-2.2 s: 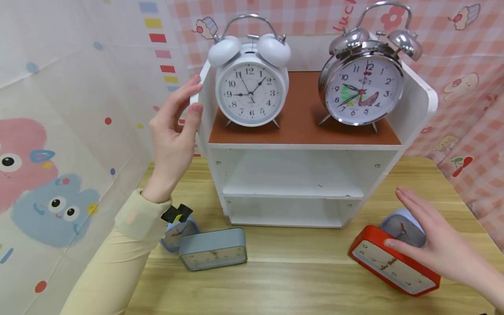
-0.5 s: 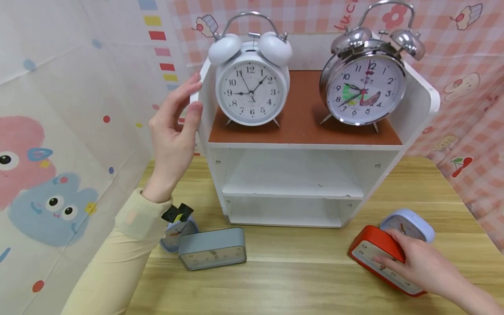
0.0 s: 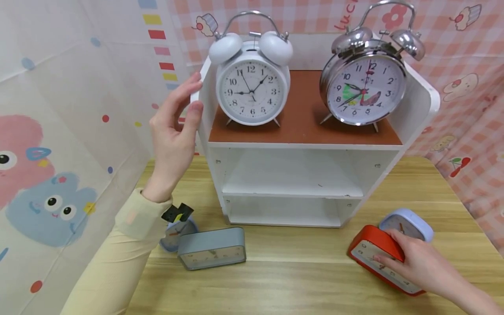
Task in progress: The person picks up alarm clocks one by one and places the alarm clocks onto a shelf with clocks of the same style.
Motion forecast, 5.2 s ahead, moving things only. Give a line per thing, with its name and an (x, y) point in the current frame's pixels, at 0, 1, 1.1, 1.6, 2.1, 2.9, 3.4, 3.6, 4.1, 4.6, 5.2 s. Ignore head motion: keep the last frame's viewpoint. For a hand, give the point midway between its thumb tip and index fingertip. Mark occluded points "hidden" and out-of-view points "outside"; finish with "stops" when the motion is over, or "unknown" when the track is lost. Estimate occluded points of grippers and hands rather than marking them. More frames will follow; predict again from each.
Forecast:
red rectangular alarm clock: (391, 261) (373, 263) (369, 262) (348, 251) (333, 226) (311, 185) (302, 179) (299, 179) (297, 178) (297, 175) (297, 172)
right hand: (369, 246) (353, 249) (350, 248) (332, 244) (318, 223) (294, 183) (282, 178) (280, 178) (278, 177) (273, 171) (279, 167)

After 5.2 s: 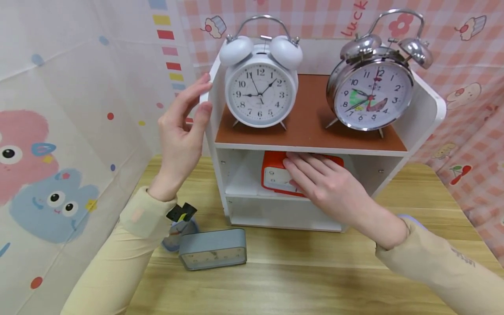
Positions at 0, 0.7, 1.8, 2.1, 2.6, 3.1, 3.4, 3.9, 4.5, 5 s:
red rectangular alarm clock: (303, 175) (304, 174) (303, 175) (301, 174) (297, 173) (289, 172) (284, 171) (277, 171) (270, 170) (265, 170)
right hand: (284, 169) (291, 166) (309, 175) (307, 174) (302, 172) (295, 169) (291, 168) (285, 166) (278, 165) (274, 163)

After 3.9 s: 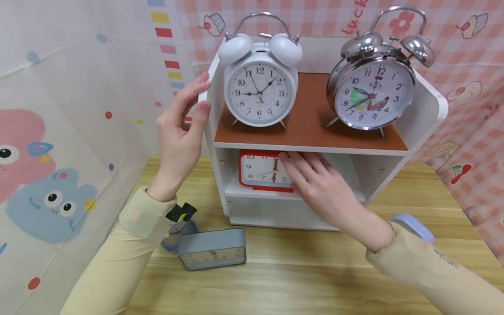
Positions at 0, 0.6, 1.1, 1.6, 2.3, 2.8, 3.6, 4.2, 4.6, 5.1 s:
red rectangular alarm clock: (277, 171) (270, 170) (265, 169) stops
right hand: (284, 165) (278, 164) (274, 162) (271, 162) (270, 162) (267, 172) (256, 200) (240, 227) (228, 239) (216, 242)

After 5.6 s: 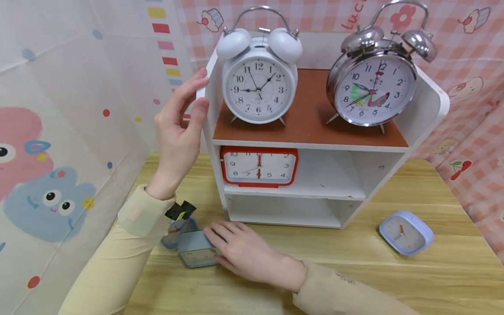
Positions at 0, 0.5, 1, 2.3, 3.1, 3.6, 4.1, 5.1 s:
gray-blue rectangular alarm clock: (212, 248) (212, 247) (218, 247) (241, 254) (259, 251) (281, 235) (301, 217) (319, 184)
right hand: (210, 240) (210, 237) (215, 238) (237, 244) (255, 246) (279, 232) (299, 215) (319, 181)

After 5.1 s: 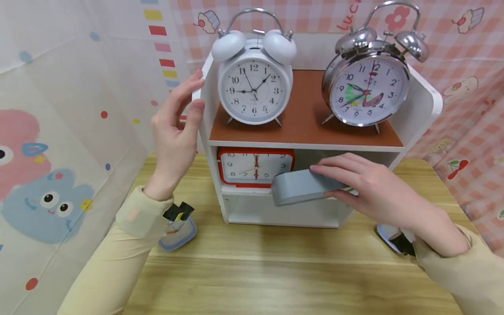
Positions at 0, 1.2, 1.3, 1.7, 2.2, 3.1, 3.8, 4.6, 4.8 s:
gray-blue rectangular alarm clock: (313, 184) (315, 179) (316, 180) (315, 178) (315, 177) (324, 175) (329, 174) (335, 173) (336, 173)
right hand: (315, 181) (312, 177) (312, 178) (306, 180) (304, 177) (314, 174) (321, 172) (326, 170) (325, 169)

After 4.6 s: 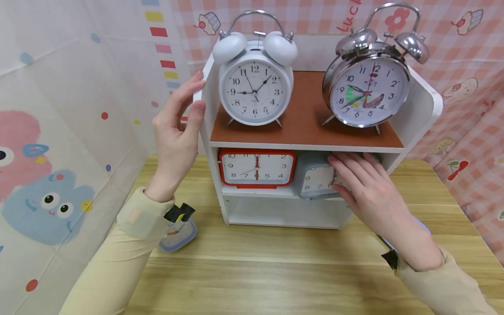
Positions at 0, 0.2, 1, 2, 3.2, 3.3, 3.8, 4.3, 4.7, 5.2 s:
right hand: (326, 171) (326, 170) (326, 166) (325, 165) (323, 186) (325, 188) (347, 188) (381, 185) (393, 187) (396, 194)

